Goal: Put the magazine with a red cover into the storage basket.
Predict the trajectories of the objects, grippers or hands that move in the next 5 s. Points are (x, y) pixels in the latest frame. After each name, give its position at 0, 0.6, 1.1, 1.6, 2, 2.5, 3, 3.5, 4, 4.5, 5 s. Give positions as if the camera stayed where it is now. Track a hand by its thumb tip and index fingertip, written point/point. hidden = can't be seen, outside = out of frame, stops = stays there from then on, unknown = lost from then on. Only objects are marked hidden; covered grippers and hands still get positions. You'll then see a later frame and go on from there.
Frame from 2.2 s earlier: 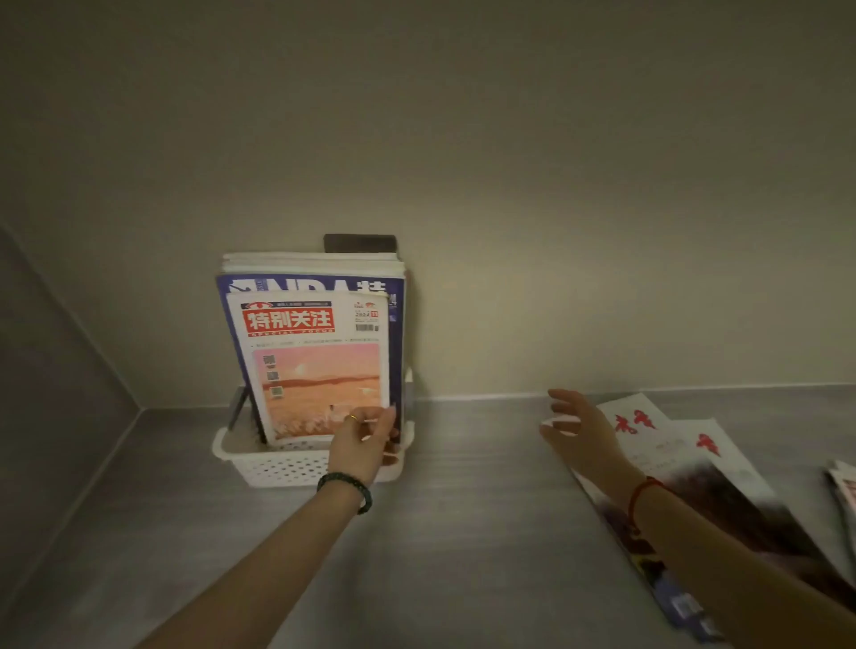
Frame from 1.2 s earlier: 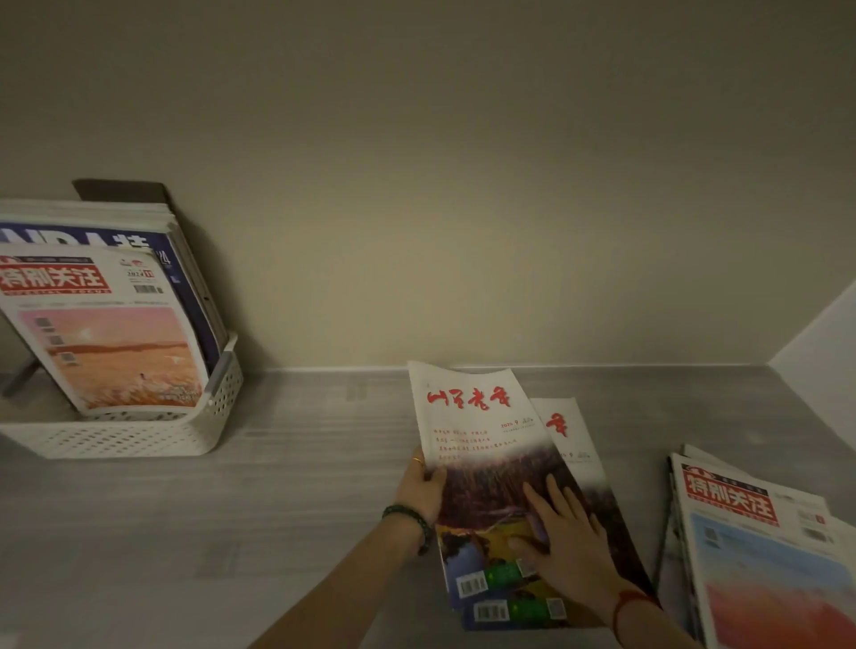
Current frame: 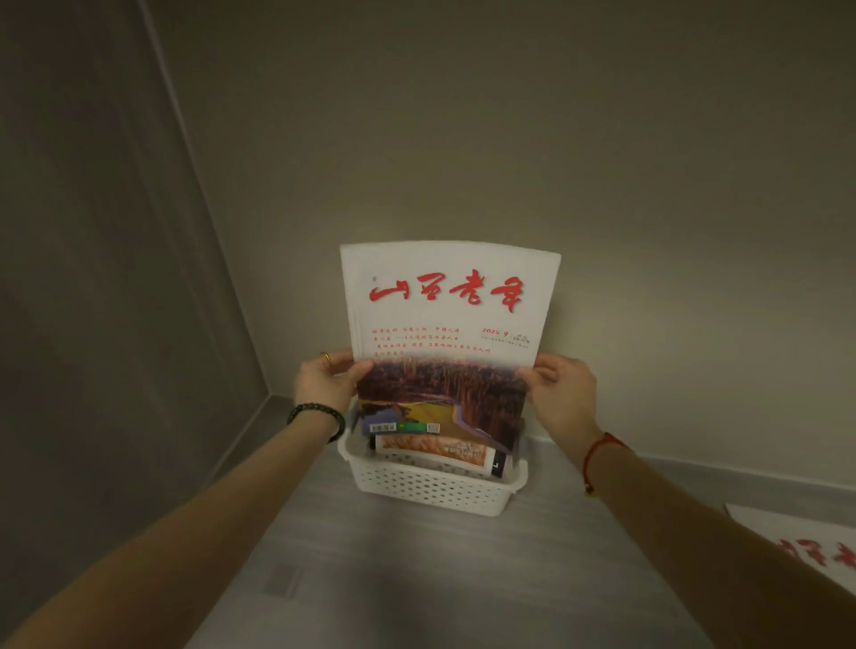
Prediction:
red-title magazine with autumn forest cover: (444, 348) (448, 382) (419, 376) (419, 376) (419, 376) (419, 376) (419, 376) (419, 376) hidden hidden hidden
red-title magazine with autumn forest cover: (809, 555) (809, 555) (809, 555) outside outside outside (571, 392) (439, 346) (446, 391) (447, 391) (444, 377)
stack of assorted magazines with NBA issue: (435, 452) (435, 452) (435, 452) (435, 452) (435, 452) (435, 452) (435, 452) (435, 452) (435, 452) (459, 289) (446, 277)
left hand: (370, 364)/(365, 356) (376, 387)/(364, 390) (516, 465)/(513, 466) (774, 608)/outside (811, 616)/(813, 634) (852, 635)/(835, 577) (489, 416)/(504, 410) (364, 357)/(361, 353) (371, 389)/(357, 387) (412, 353)/(390, 344) (390, 347)/(376, 332)
right hand: (525, 369)/(518, 365) (507, 402)/(510, 404) (690, 519)/(682, 503) outside outside outside (682, 424)/(676, 410) (514, 363)/(510, 358) (504, 403)/(509, 403) (474, 375)/(496, 354) (472, 370)/(485, 344)

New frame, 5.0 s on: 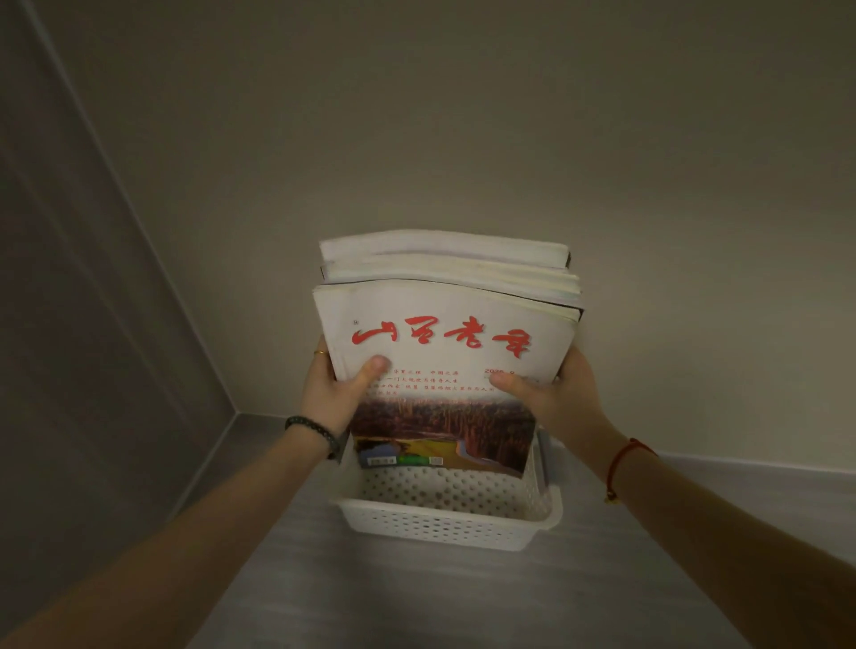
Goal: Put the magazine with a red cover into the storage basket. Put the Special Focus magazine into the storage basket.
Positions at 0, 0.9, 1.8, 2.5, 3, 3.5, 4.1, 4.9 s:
red-title magazine with autumn forest cover: (445, 381) (454, 399) hidden hidden (455, 311) stops
Special Focus magazine with red and blue cover: hidden hidden outside outside outside (578, 371) (453, 413) (445, 414)
stack of assorted magazines with NBA issue: (448, 265) (456, 281) stops
left hand: (381, 357)/(362, 339) (385, 416)/(351, 401) outside outside outside (462, 397)/(464, 390) (381, 424)/(370, 426) (763, 577)/(763, 580)
right hand: (488, 382)/(505, 350) (563, 470)/(585, 419) outside outside outside (672, 407)/(659, 387) (517, 420)/(521, 427) outside

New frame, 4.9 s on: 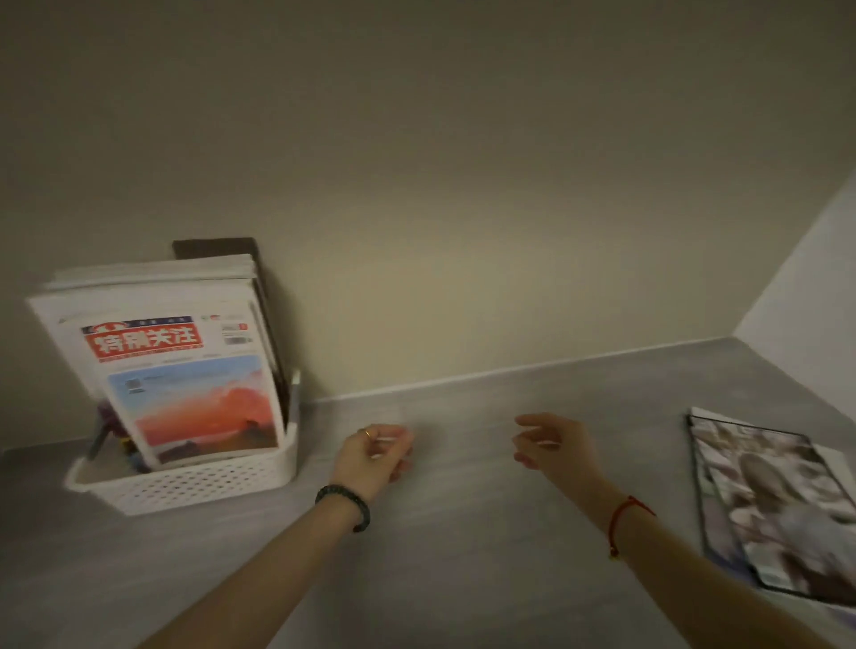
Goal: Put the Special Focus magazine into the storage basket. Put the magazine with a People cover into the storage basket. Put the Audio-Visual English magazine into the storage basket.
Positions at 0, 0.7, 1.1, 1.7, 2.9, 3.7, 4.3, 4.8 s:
black-bordered magazine with girl and hands cover: (778, 506) (786, 516) (778, 515) (557, 385) (240, 398) (204, 395) stops
Audio-Visual English magazine: (720, 535) (720, 535) (720, 535) (720, 535) (720, 535) (720, 535) (796, 525) (704, 466)
left hand: (408, 436)/(405, 438) (737, 512)/(751, 510) (757, 510)/(743, 490) (494, 418)/(497, 401) (133, 411)/(120, 416) (551, 438)/(547, 432) (729, 486)/(734, 489) (667, 455)/(669, 425)
right hand: (516, 443)/(514, 427) (836, 592)/(831, 532) (835, 595)/(831, 530) (626, 397)/(631, 388) (269, 380)/(275, 377) (692, 486)/(685, 469) (832, 560)/(840, 524) (757, 475)/(747, 467)

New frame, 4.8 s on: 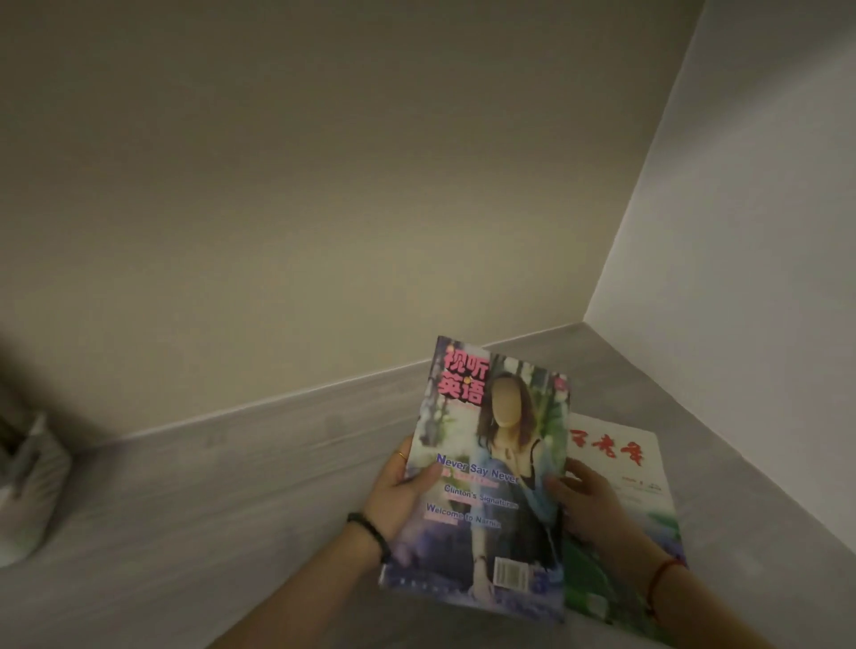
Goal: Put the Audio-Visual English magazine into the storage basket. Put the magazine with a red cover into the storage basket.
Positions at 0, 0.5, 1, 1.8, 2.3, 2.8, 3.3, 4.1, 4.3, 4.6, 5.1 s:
Audio-Visual English magazine: (484, 475) outside outside outside outside outside outside outside outside hidden hidden
red-title magazine with green landscape cover: (622, 502) (622, 502) (622, 502) (622, 502) (622, 502) (606, 517) (566, 485) outside outside outside outside
left hand: (440, 471)/(444, 437) outside outside outside (395, 512)/(393, 504) (541, 468)/(548, 477) (520, 483)/(517, 442) outside outside outside outside
right hand: (540, 477)/(540, 467) (103, 410)/(86, 420) outside (194, 554)/(184, 533) (582, 554)/(577, 542) (636, 523)/(666, 506) (608, 480)/(620, 477) outside outside outside outside

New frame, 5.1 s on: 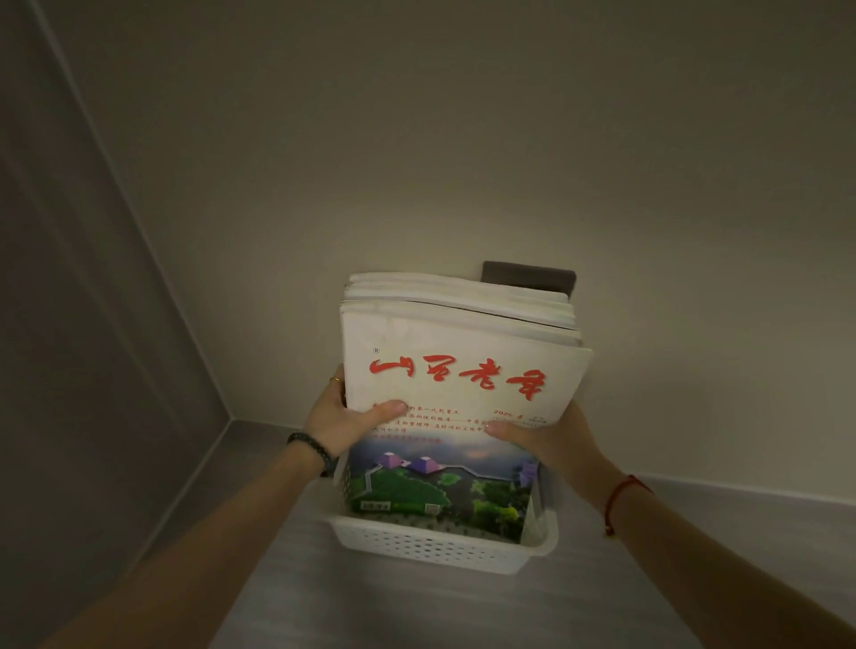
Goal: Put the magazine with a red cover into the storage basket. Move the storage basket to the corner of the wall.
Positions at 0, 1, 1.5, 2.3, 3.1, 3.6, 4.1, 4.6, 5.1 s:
red-title magazine with green landscape cover: (452, 422) (446, 416) (437, 421) (828, 590) outside outside outside hidden hidden
white plastic storage basket: (435, 538) (435, 538) (440, 548) outside hidden hidden hidden hidden hidden
stack of assorted magazines with NBA issue: (460, 294) (470, 309) (543, 358) hidden hidden hidden hidden hidden hidden
left hand: (401, 406)/(381, 376) (391, 519)/(290, 519) (454, 532)/(395, 527) outside outside unknown
right hand: (485, 427)/(502, 392) (486, 424)/(502, 391) (491, 449)/(510, 408) outside unknown

